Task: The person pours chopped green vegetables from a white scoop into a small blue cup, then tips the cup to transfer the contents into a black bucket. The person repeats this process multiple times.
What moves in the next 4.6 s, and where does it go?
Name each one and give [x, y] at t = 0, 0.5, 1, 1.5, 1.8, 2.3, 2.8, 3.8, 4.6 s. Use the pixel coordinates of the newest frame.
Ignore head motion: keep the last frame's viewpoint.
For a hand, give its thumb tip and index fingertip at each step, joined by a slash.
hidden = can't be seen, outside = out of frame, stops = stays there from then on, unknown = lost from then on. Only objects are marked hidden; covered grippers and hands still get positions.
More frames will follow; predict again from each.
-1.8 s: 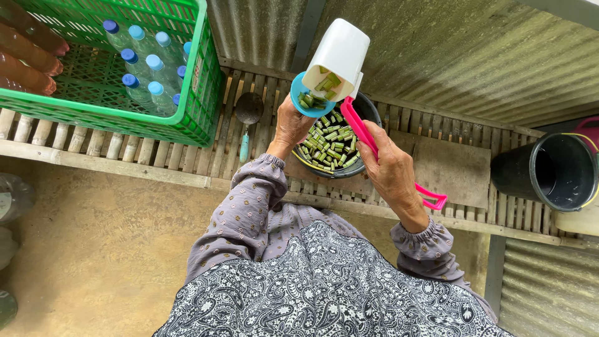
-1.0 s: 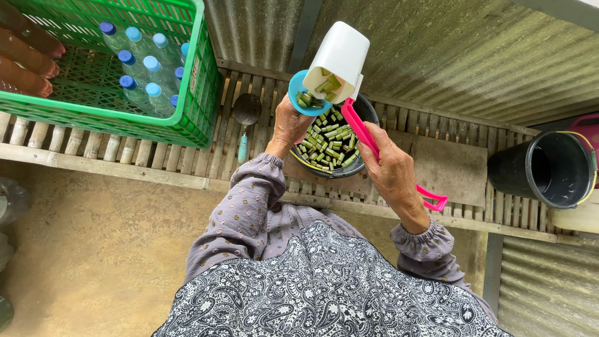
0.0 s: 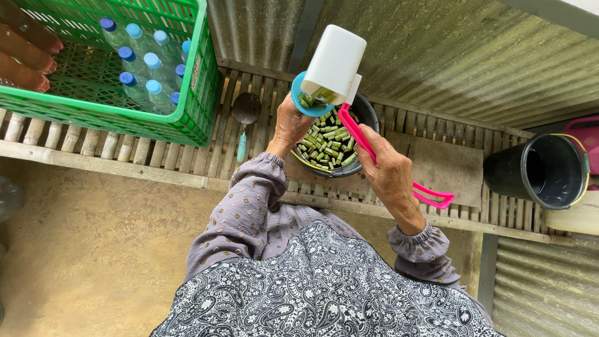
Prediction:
white scoop with pink handle: [334, 70] [349, 68] [337, 112] [332, 117] [346, 104] [352, 71] [331, 68] stops
right hand: [357, 148]/[363, 127] [365, 143]/[369, 124] [348, 145]/[349, 138] [341, 147]/[341, 142] [362, 143]/[359, 136] [381, 143]/[379, 123] [358, 142]/[363, 121] stops

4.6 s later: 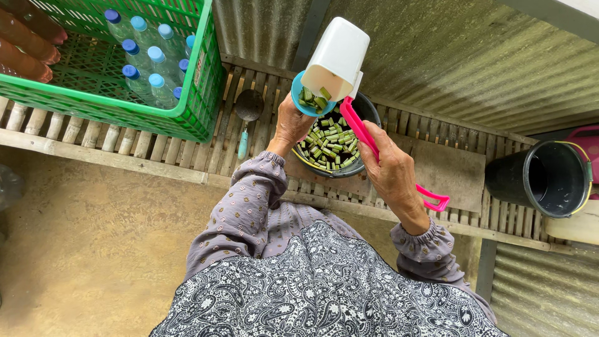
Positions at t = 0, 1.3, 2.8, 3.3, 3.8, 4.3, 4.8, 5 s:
white scoop with pink handle: [337, 66] [341, 64] [340, 63] [376, 66] [333, 119] [356, 96] [342, 67] [336, 65]
right hand: [360, 145]/[366, 123] [362, 144]/[370, 124] [362, 146]/[370, 126] [381, 145]/[385, 131] [339, 147]/[343, 147] [375, 142]/[372, 134] [371, 145]/[373, 124] [363, 144]/[368, 123]

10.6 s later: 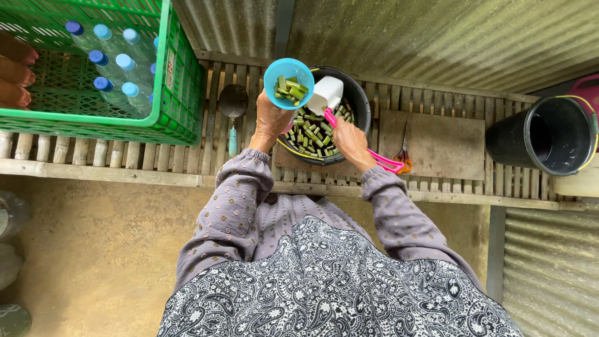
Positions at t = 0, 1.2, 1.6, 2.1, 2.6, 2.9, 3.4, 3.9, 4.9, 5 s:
white scoop with pink handle: [326, 97] [317, 47] [310, 49] stops
right hand: [338, 125]/[340, 125] [355, 125]/[356, 101] [345, 128]/[348, 104] [346, 130]/[349, 106] [345, 130]/[348, 106] [345, 131]/[349, 107] stops

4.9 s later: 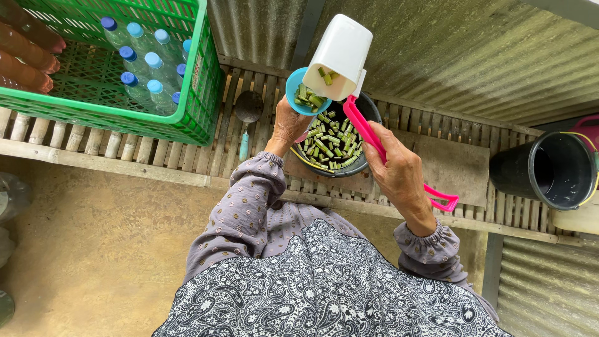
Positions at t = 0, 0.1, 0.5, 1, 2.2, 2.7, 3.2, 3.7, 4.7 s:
white scoop with pink handle: [339, 64] [338, 63] [335, 64] [333, 60] [340, 61] [345, 66] [343, 112] [342, 121] [334, 62]
right hand: [365, 145]/[370, 124] [365, 144]/[371, 124] [362, 144]/[368, 122] [361, 140]/[366, 119] [366, 144]/[373, 122] [370, 145]/[372, 125] [356, 144]/[358, 141] [353, 148]/[353, 144] [364, 140]/[367, 117]

